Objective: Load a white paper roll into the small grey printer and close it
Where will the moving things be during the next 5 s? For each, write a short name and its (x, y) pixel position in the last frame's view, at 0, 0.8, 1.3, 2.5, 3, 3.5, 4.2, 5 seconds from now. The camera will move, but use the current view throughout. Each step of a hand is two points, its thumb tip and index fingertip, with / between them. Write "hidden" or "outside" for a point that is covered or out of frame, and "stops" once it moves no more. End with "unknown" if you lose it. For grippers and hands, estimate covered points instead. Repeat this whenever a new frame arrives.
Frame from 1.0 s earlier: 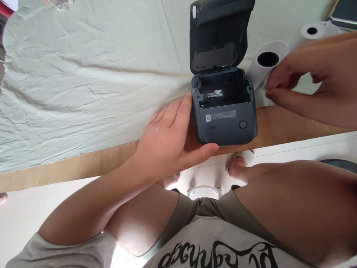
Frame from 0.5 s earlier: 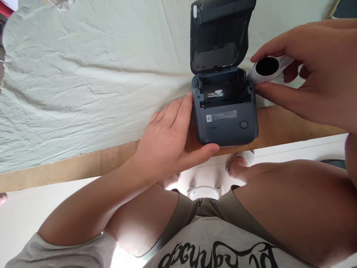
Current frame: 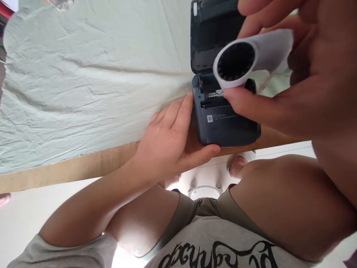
white paper roll with wide black core: (248, 61) (221, 83) (222, 76) (222, 98) hidden hidden hidden hidden
left hand: (220, 150)/(192, 94) (220, 151)/(195, 95) (221, 150)/(197, 95) (215, 146)/(219, 114) (214, 147)/(219, 115) (218, 150)/(212, 96) (222, 155)/(194, 97) (214, 145)/(199, 96)
right hand: (229, 77)/(221, 43) (224, 77)/(222, 74) (226, 70)/(247, 67) unknown

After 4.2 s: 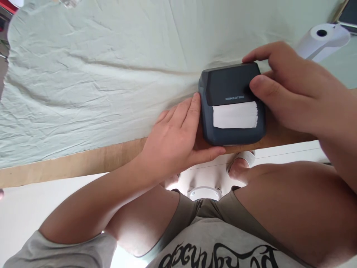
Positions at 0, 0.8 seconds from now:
left hand: (227, 152)/(200, 95) (218, 143)/(205, 94)
right hand: (260, 70)/(239, 64) (246, 102)/(234, 59)

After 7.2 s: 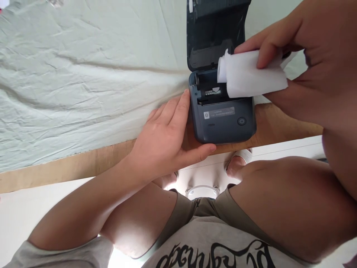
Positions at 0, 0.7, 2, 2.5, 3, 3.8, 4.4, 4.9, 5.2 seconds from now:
white paper roll with narrow core: hidden hidden (224, 82) (226, 87) (217, 91) (221, 95) (221, 96) hidden hidden
left hand: (212, 146)/(190, 91) (213, 146)/(191, 91) (212, 146)/(195, 92) (212, 147)/(194, 91) (214, 149)/(193, 91) (208, 144)/(212, 102) (208, 144)/(214, 112) (208, 146)/(213, 112) (211, 144)/(208, 91)

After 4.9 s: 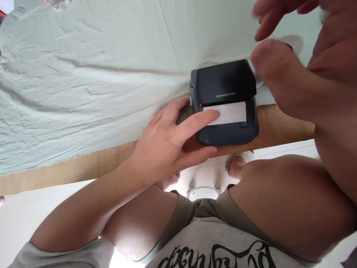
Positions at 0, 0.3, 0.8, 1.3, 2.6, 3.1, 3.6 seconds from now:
left hand: (209, 148)/(214, 114) (213, 146)/(210, 93) (209, 144)/(200, 86) (212, 148)/(194, 95) (208, 144)/(191, 98) stops
right hand: (259, 50)/(242, 24) (225, 74)/(222, 64) (230, 82)/(218, 64) (259, 91)/(283, 103) (253, 107)/(258, 119) (239, 93)/(265, 80) unknown

